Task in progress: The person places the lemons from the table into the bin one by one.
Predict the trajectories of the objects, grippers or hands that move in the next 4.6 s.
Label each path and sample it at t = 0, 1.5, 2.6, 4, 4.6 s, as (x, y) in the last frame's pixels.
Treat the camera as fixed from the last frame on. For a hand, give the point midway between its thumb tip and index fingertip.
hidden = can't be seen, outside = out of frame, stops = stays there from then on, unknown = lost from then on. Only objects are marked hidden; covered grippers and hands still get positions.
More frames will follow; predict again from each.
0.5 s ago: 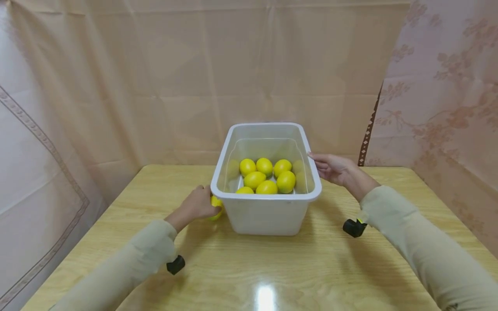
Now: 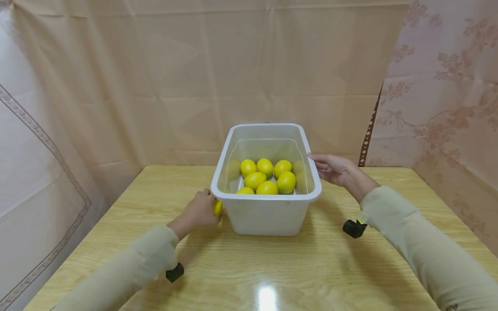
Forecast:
yellow lemon: (216, 208) (207, 215) (202, 227) (199, 227) (195, 225)
left hand: (220, 207) (212, 216) (207, 230) (204, 231) (200, 227)

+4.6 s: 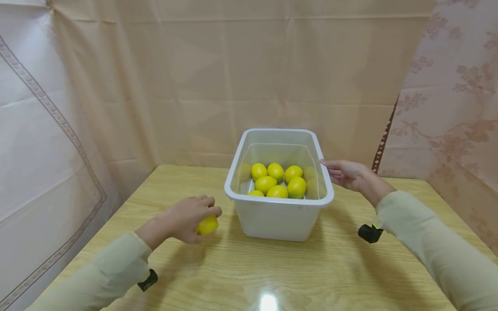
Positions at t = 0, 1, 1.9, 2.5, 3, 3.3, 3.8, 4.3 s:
yellow lemon: (206, 225) (204, 218) (203, 207) (203, 202) (202, 197) (204, 192) (203, 184) (211, 179)
left hand: (211, 227) (208, 221) (207, 211) (206, 207) (205, 200) (207, 195) (208, 190) (214, 185)

